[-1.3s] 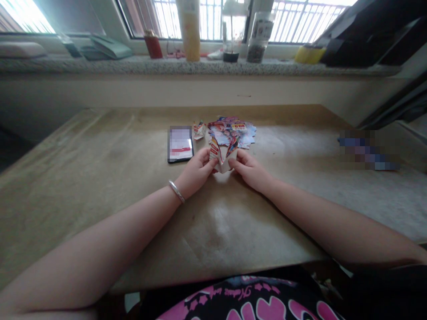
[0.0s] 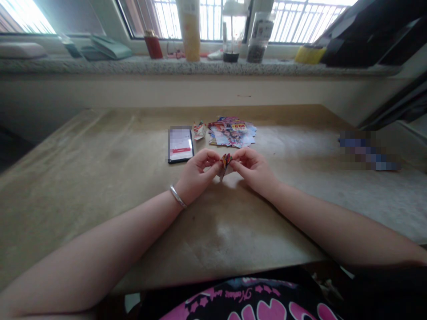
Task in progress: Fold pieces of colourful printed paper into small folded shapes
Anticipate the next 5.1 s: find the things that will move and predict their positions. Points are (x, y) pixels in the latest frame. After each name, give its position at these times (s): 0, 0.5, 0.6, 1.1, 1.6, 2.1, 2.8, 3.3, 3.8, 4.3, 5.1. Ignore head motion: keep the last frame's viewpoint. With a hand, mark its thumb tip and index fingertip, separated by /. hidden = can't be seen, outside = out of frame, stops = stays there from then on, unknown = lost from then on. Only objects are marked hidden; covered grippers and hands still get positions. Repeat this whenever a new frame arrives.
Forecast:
left hand: (225, 163)/(220, 162) (226, 164)/(222, 162) (225, 164)/(222, 163) (223, 166)/(221, 165) (226, 169)/(225, 168) (228, 164)/(222, 164) (231, 170)/(225, 160) (227, 164)/(221, 153) (225, 165)/(221, 155) (224, 168)/(225, 162) (225, 167)/(228, 166)
right hand: (229, 163)/(231, 162) (229, 163)/(231, 162) (228, 165)/(230, 163) (230, 166)/(231, 165) (228, 171)/(229, 169) (228, 167)/(229, 166) (228, 160)/(230, 158) (225, 164)/(223, 156) (230, 161)/(228, 157) (232, 163)/(230, 165) (230, 166)/(227, 167)

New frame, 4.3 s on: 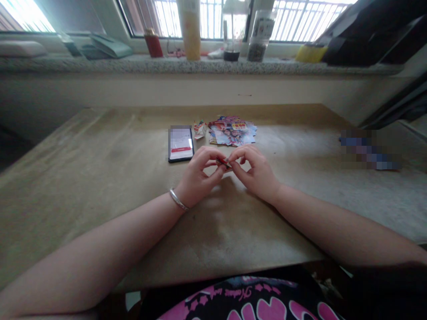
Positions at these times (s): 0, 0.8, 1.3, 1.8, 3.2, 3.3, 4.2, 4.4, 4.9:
folded colourful printed paper: (225, 165) (226, 168) (227, 170) (225, 172) (223, 167) (225, 169) (225, 176) (225, 177) (229, 176)
left hand: (225, 168)/(225, 161) (226, 167)/(229, 165) (226, 169)/(230, 169) (224, 166)/(224, 167) (224, 162)/(222, 160) (223, 163)/(223, 162) (224, 167)/(223, 168) (227, 166)/(223, 168) (229, 172)/(228, 166)

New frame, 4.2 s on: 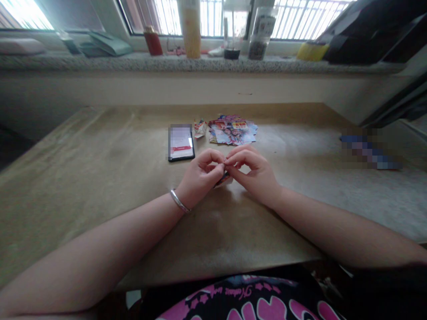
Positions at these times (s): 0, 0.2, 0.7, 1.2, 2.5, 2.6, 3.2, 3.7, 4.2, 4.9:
folded colourful printed paper: (225, 175) (225, 176) (229, 176) (224, 174) (223, 177) (223, 177) (217, 165) (219, 165) (228, 161) (225, 166)
left hand: (224, 167)/(223, 168) (228, 165)/(223, 167) (230, 171)/(228, 165) (223, 165)/(228, 160) (222, 169)/(221, 171) (222, 169)/(221, 171) (213, 153)/(205, 148) (213, 154)/(207, 152) (223, 158)/(224, 150) (222, 169)/(224, 157)
right hand: (227, 168)/(226, 167) (228, 168)/(227, 167) (232, 164)/(233, 164) (235, 167)/(231, 163) (231, 168)/(231, 171) (232, 168)/(231, 171) (234, 173)/(228, 166) (222, 174)/(228, 170) (231, 162)/(234, 159) (228, 164)/(229, 164)

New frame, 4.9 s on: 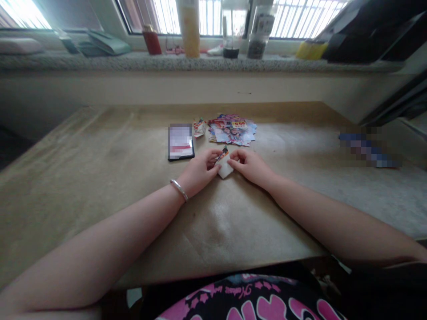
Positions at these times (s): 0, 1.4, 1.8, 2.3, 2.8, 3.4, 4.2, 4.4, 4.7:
left hand: (221, 167)/(224, 156) (217, 173)/(226, 170) (216, 174)/(226, 170) (218, 175)/(229, 170) (217, 176)/(224, 171) (217, 177)/(228, 170) (212, 174)/(226, 173) (216, 174)/(225, 173) (220, 178)/(226, 174)
right hand: (228, 162)/(229, 162) (224, 175)/(225, 159) (227, 171)/(225, 160) (230, 165)/(223, 160) (231, 163)/(223, 157) (232, 163)/(219, 156) (228, 158)/(220, 150) (228, 160)/(221, 152) (232, 162)/(227, 154)

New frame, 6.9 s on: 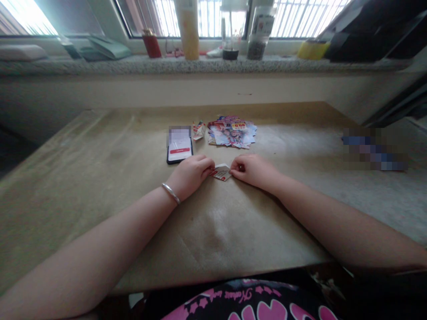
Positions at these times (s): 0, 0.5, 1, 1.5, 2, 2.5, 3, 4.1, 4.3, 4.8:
left hand: (212, 170)/(212, 171) (209, 170)/(210, 172) (209, 171)/(213, 167) (212, 172)/(213, 172) (208, 173)/(208, 174) (205, 172)/(203, 174) (205, 172)/(203, 174) (213, 171)/(214, 172) stops
right hand: (232, 172)/(234, 173) (231, 171)/(233, 170) (230, 172)/(226, 165) (228, 174)/(225, 172) (231, 174)/(230, 174) (237, 172)/(239, 174) (238, 171)/(237, 174) (233, 164)/(231, 166) (229, 170)/(230, 167) (228, 170)/(228, 169)

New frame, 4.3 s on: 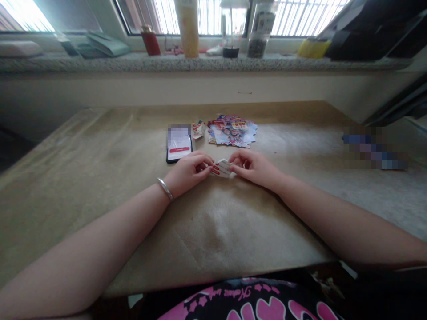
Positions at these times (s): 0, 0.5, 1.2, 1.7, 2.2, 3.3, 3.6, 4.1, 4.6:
left hand: (211, 169)/(214, 170) (214, 170)/(213, 171) (210, 174)/(216, 176) (207, 176)/(215, 178) (204, 177)/(211, 181) (217, 175)/(216, 165) (218, 176)/(215, 163) (218, 176)/(223, 163) (219, 174)/(220, 154)
right hand: (230, 169)/(230, 165) (228, 169)/(228, 168) (232, 172)/(230, 174) (236, 173)/(233, 177) (238, 170)/(233, 169) (226, 174)/(228, 172) (225, 174)/(226, 171) (223, 173)/(222, 161) (224, 166)/(227, 157)

